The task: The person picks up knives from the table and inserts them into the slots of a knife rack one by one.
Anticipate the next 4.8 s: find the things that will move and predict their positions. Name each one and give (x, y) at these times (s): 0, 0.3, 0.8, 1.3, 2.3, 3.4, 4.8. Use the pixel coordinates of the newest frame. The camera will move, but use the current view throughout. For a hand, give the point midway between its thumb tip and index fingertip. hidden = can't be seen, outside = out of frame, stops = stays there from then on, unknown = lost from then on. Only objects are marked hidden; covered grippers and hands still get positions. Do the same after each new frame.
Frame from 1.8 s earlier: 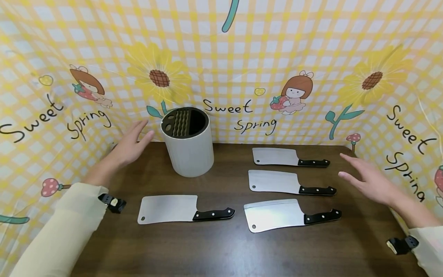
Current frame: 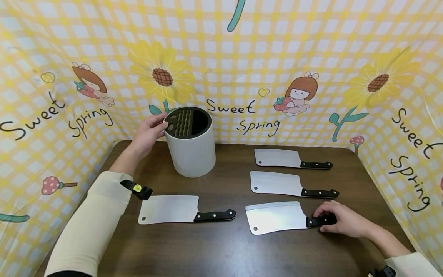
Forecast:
steel cleaver with black handle: (296, 218) (296, 218) (297, 218) (299, 216) (306, 203) (303, 163) (265, 150)
left hand: (161, 118) (161, 118) (162, 118) (161, 118) (161, 118) (177, 98) (260, 130)
right hand: (308, 223) (309, 223) (311, 222) (321, 220) (332, 186) (316, 132) (265, 106)

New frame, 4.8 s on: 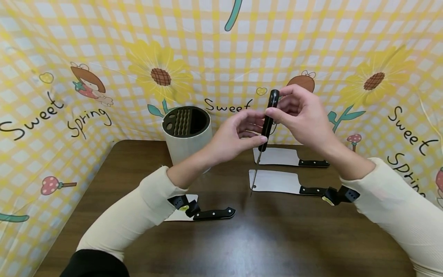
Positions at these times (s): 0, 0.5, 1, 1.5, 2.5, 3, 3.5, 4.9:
steel cleaver with black handle: (262, 148) (257, 150) (249, 146) (236, 135) (191, 86) (175, 73) (173, 68) (173, 76)
steel cleaver with black handle: (292, 185) (292, 185) (292, 185) (292, 185) (292, 185) (291, 186) (295, 187) (303, 174)
left hand: (258, 128) (253, 128) (244, 125) (230, 112) (178, 60) (161, 47) (160, 43) (162, 53)
right hand: (263, 105) (259, 104) (272, 133) (293, 165) (315, 193) (316, 196) (320, 197) (335, 174)

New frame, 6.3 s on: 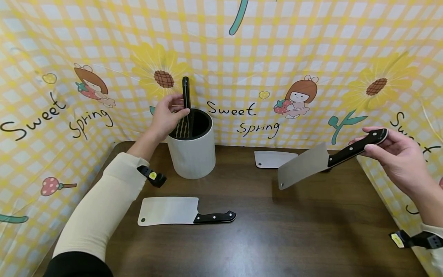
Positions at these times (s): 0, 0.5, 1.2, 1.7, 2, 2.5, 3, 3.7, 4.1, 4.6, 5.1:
steel cleaver with black handle: (323, 160) (323, 154) (302, 151) (278, 147) (270, 149) (262, 152) (258, 154) (219, 145) (192, 129) (165, 102) (157, 81)
steel cleaver with black handle: (282, 158) (282, 158) (282, 158) (282, 158) (282, 158) (282, 158) (282, 158) (282, 158) (282, 158) (292, 163) (294, 164)
left hand: (180, 103) (181, 105) (187, 88) (238, 112) (255, 123) (259, 129) (256, 129) (213, 118) (181, 100) (149, 70) (140, 48)
right hand: (354, 139) (350, 127) (312, 113) (282, 113) (269, 112) (262, 110) (268, 105) (300, 132) (312, 149) (314, 166) (311, 174)

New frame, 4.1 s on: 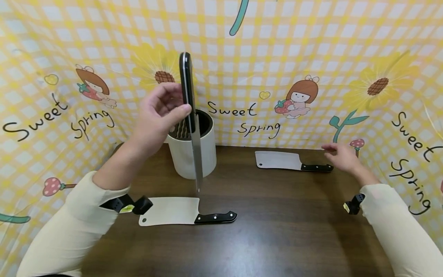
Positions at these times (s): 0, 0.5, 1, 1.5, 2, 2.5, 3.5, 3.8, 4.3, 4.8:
steel cleaver with black handle: (193, 129) (165, 103) (157, 82) (160, 77) (166, 78) (171, 77) (181, 110) (183, 116) (186, 119) (185, 120)
steel cleaver with black handle: (294, 163) (294, 163) (295, 165) (296, 165) (298, 165) (312, 160) (329, 154) (327, 154) (325, 150) (322, 148)
left hand: (182, 100) (150, 71) (141, 49) (143, 45) (151, 50) (158, 50) (172, 91) (174, 100) (178, 112) (170, 101)
right hand: (313, 149) (315, 166) (312, 175) (313, 176) (315, 175) (332, 160) (340, 137) (339, 133) (341, 126) (336, 120)

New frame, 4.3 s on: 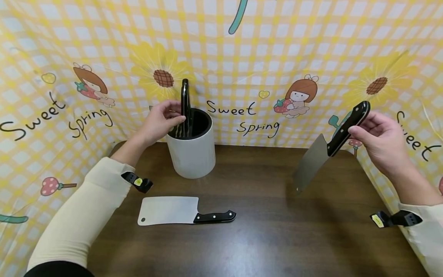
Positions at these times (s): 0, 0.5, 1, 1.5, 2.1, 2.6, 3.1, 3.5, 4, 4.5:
steel cleaver with black handle: (326, 150) (321, 148) (302, 148) (285, 149) (267, 158) (264, 159) (250, 160) (231, 154) (201, 137) (170, 114)
left hand: (177, 111) (169, 100) (187, 91) (235, 117) (263, 140) (262, 142) (249, 140) (227, 133) (191, 115) (158, 89)
right hand: (340, 125) (336, 120) (310, 119) (291, 120) (269, 126) (267, 128) (263, 130) (244, 155) (227, 184) (215, 205)

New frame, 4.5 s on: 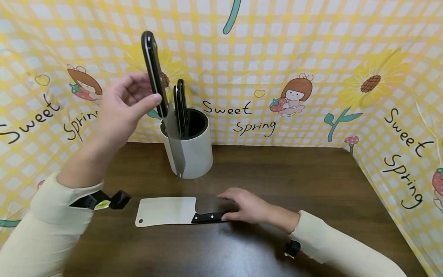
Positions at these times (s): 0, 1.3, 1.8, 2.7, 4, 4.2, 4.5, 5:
steel cleaver with black handle: (165, 115) (145, 73) (153, 72) (169, 89) (176, 118) stops
steel cleaver with black handle: (184, 213) (195, 212) (203, 210) (234, 196) (282, 171) (283, 170) (288, 163) (284, 155)
left hand: (153, 90) (129, 51) (138, 50) (159, 73) (167, 108) (167, 109) (168, 109) (164, 99)
right hand: (212, 205) (225, 215) (233, 209) (256, 174) (303, 141) (304, 139) (307, 132) (298, 122)

